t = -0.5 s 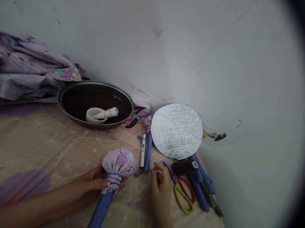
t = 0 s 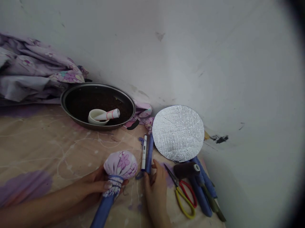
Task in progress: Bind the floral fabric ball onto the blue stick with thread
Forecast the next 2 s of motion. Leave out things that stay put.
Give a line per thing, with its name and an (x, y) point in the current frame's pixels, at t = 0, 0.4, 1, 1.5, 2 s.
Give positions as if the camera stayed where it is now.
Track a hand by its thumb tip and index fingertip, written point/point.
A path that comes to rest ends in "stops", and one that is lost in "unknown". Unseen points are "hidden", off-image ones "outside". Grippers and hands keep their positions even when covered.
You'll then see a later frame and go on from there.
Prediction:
thin blue stick with small floral head: (150, 151) (153, 151) (153, 149) (151, 134) (152, 147)
right hand: (149, 173)/(150, 161) (153, 173)/(154, 162) (153, 162)/(146, 158) (150, 142)/(144, 144) (151, 161)/(145, 166)

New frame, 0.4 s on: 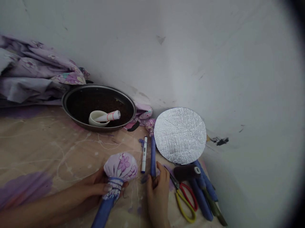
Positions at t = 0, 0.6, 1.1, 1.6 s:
thin blue stick with small floral head: (153, 153) (154, 151) (152, 135) (152, 148)
right hand: (153, 175)/(155, 164) (153, 164)/(146, 160) (150, 144)/(144, 146) (151, 163)/(146, 168)

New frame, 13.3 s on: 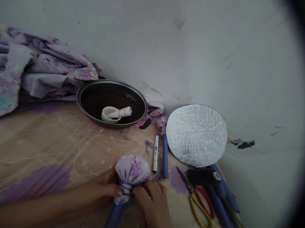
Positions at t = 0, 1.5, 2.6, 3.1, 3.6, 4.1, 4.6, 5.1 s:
right hand: (144, 190)/(132, 195) (139, 187)/(131, 195) unknown

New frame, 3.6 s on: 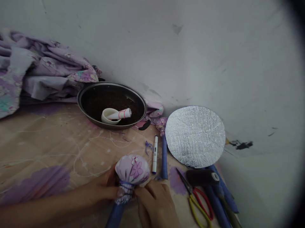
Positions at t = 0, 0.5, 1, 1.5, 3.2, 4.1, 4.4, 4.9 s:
left hand: (123, 195)/(139, 165) (125, 194)/(140, 163) (125, 194)/(139, 161) (125, 194)/(138, 162) (126, 193)/(139, 168) (122, 192)/(134, 172) (123, 191)/(135, 172) (123, 192)/(136, 169)

